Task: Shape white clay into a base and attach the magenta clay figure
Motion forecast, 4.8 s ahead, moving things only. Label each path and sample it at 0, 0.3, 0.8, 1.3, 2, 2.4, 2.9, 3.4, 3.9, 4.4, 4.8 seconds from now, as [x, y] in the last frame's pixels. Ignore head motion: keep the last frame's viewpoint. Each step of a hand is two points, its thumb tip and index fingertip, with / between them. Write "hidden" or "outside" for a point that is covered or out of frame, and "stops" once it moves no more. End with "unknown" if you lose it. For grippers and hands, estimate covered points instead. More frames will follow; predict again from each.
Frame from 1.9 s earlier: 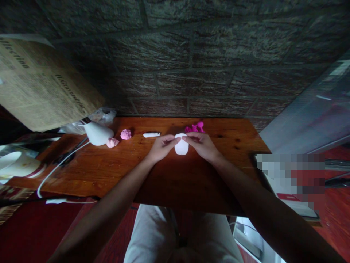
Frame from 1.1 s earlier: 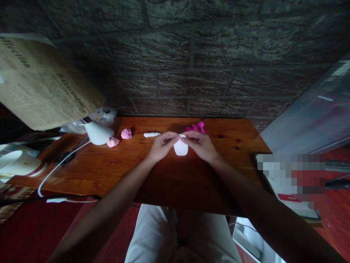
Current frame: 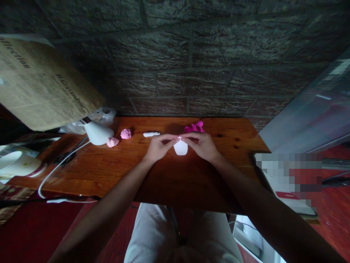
flattened white clay piece: [181, 147] [181, 146] [182, 148] [183, 147] [179, 140] [180, 139] [185, 133] [182, 136] [182, 138] [182, 136] [183, 139]
left hand: [179, 141]/[179, 137] [179, 140]/[180, 134] [180, 141]/[181, 136] [180, 141]/[181, 136] [178, 138]/[176, 133] [180, 140]/[179, 134] [185, 132]/[184, 132] [183, 140]/[182, 141] [182, 138]/[178, 145] [184, 137]/[178, 145] [185, 142]/[181, 147]
right hand: [182, 139]/[179, 138] [182, 138]/[178, 135] [182, 139]/[180, 133] [182, 137]/[181, 130] [180, 142]/[179, 142] [180, 140]/[180, 141] [184, 133]/[182, 135] [182, 135]/[179, 136] [182, 135]/[180, 137] [184, 132]/[182, 134] [186, 130]/[182, 132]

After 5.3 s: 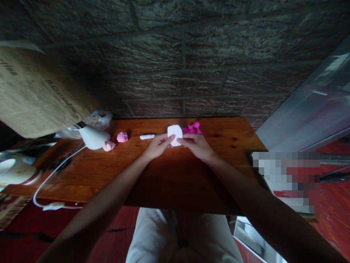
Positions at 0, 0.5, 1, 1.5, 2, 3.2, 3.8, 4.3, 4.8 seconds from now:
left hand: [176, 137]/[173, 145] [180, 146]/[176, 150] [174, 137]/[172, 145] [171, 137]/[170, 121] [176, 146]/[177, 139] [179, 148]/[176, 140] [176, 145]/[176, 129] [173, 145]/[173, 138] [172, 136]/[171, 133]
right hand: [176, 141]/[176, 142] [177, 140]/[177, 142] [178, 139]/[178, 138] stops

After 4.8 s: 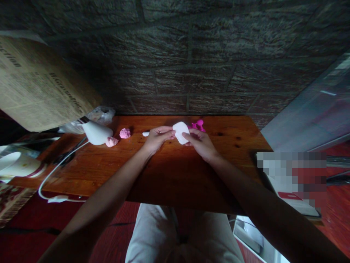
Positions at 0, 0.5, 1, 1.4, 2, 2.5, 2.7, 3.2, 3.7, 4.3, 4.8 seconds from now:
flattened white clay piece: [182, 133] [181, 134] [181, 134] [183, 137] [182, 140] [182, 144] [182, 143] [183, 145] [184, 145] [185, 147] [178, 141]
left hand: [176, 133]/[175, 130] [176, 132]/[175, 132] [178, 134]/[177, 136] [180, 135]/[178, 139] [180, 136]/[179, 141] [181, 136]/[181, 140] [182, 136]/[181, 141] [182, 138]/[181, 137] [181, 139]/[181, 135] [181, 140]/[183, 138] [177, 133]/[177, 129]

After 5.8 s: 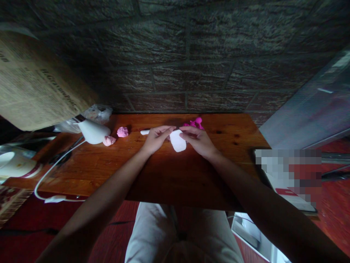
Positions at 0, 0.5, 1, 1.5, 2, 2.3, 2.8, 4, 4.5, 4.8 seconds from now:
flattened white clay piece: [178, 141] [180, 139] [178, 134] [179, 133] [178, 140] stops
left hand: [174, 130]/[176, 129] [175, 131]/[176, 133] [173, 128]/[173, 133] [176, 134]/[174, 134] [175, 143]/[175, 139] [175, 143]/[175, 139] [175, 145]/[174, 141] [177, 145]/[178, 141] stops
right hand: [179, 136]/[177, 130] [180, 135]/[179, 133] [179, 136]/[178, 136] [179, 138]/[178, 138] [181, 143]/[179, 141] [182, 144]/[180, 143] [183, 145]/[182, 144] [179, 145]/[179, 143] [180, 145]/[180, 145] [181, 146]/[182, 145]

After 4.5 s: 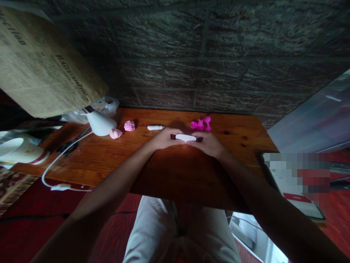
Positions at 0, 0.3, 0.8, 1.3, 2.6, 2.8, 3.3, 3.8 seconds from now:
left hand: [185, 144]/[185, 140] [184, 141]/[184, 138] [184, 135]/[186, 128] [186, 136]/[186, 130] [184, 135]/[182, 138] [184, 133]/[183, 136] [183, 134]/[180, 137] [184, 138]/[180, 140]
right hand: [187, 142]/[187, 142] [189, 143]/[189, 143] [189, 136]/[186, 133] [186, 140]/[183, 132] [188, 137]/[186, 137] [188, 135]/[186, 137] [189, 136]/[187, 136] [189, 138]/[189, 139]

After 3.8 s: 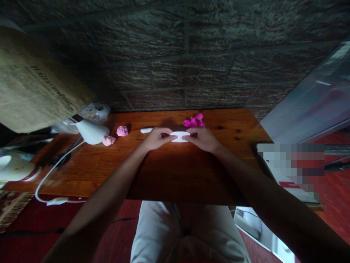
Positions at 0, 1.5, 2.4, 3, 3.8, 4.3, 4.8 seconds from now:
left hand: [178, 138]/[174, 140] [177, 136]/[171, 140] [178, 133]/[176, 137] [179, 136]/[175, 140] [179, 134]/[179, 135] [180, 136]/[181, 132] [181, 137]/[182, 132]
right hand: [183, 138]/[183, 138] [183, 135]/[191, 141] [180, 136]/[180, 138] [180, 134]/[179, 137] [181, 135]/[182, 138] [182, 136]/[180, 135] [180, 136]/[179, 135]

